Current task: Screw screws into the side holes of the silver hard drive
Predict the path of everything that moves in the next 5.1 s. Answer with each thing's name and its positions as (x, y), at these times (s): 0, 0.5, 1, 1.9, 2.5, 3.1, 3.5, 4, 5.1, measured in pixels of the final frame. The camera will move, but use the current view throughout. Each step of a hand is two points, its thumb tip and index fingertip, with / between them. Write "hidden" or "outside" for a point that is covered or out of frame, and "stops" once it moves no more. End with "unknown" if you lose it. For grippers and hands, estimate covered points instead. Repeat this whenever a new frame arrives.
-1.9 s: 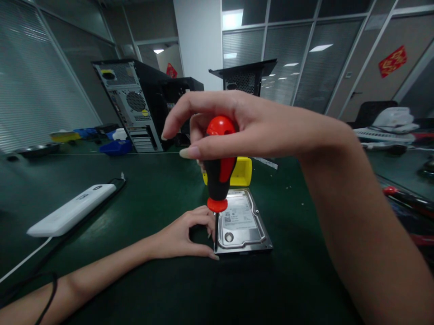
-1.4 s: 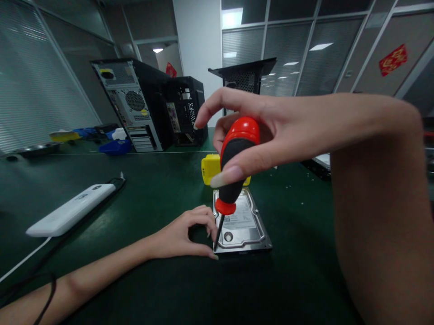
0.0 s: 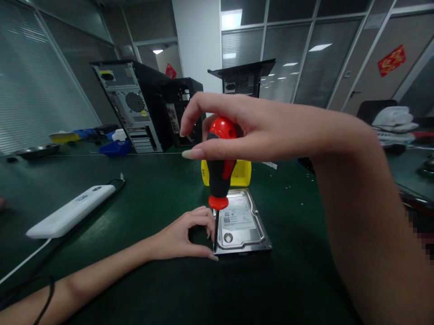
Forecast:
red and black screwdriver: (220, 176) (218, 178) (218, 178) (211, 178) (212, 177) (208, 180) (213, 174) (210, 178) (210, 176)
right hand: (198, 156)/(185, 137) (189, 172)/(180, 138) (210, 172)/(182, 110) (197, 158)/(168, 129) (189, 149)/(167, 135) unknown

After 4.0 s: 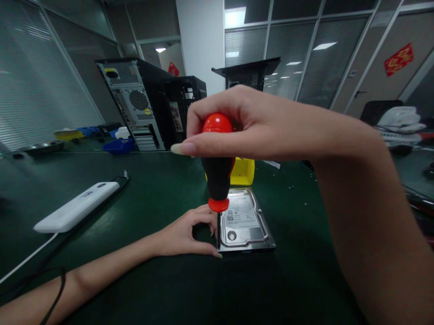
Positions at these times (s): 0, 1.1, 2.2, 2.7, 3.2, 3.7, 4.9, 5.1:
red and black screwdriver: (218, 174) (216, 172) (217, 172) (213, 180) (224, 174) (210, 174) stops
right hand: (186, 150)/(193, 160) (196, 147)/(172, 129) (205, 143)/(173, 128) (191, 161)/(159, 145) (217, 151)/(177, 114) (188, 153)/(154, 124) (180, 153)/(149, 139) (167, 129)/(150, 139)

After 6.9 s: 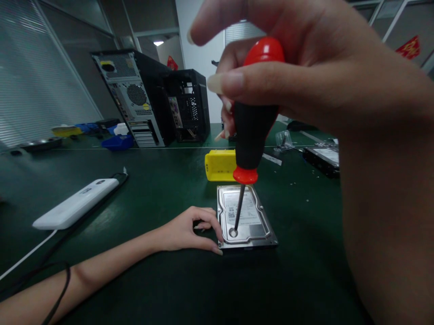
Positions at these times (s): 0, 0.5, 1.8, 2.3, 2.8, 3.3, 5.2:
red and black screwdriver: (253, 133) (251, 135) (281, 160) (275, 162) (274, 162) (295, 163) hidden

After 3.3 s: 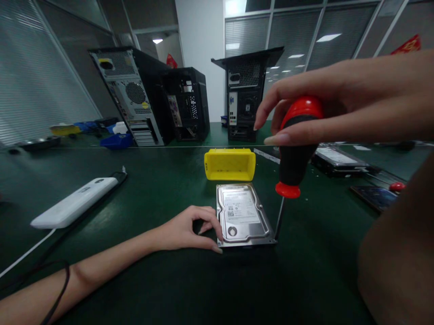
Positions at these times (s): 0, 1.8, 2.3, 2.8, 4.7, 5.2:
red and black screwdriver: (295, 162) hidden (303, 162) (305, 168) (297, 156) (298, 156)

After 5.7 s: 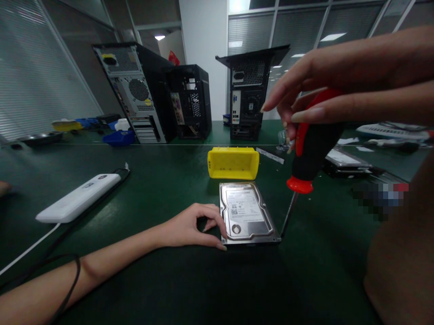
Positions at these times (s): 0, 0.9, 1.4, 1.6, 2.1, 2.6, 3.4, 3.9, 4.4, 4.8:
right hand: (313, 123)/(269, 108) (313, 119)/(268, 111) (314, 120)/(269, 110) (314, 118)/(271, 108) (310, 121)/(266, 112) (312, 117)/(266, 109) (314, 120)/(269, 111) (315, 114)/(270, 108) (314, 119)/(268, 113) (315, 121)/(271, 114)

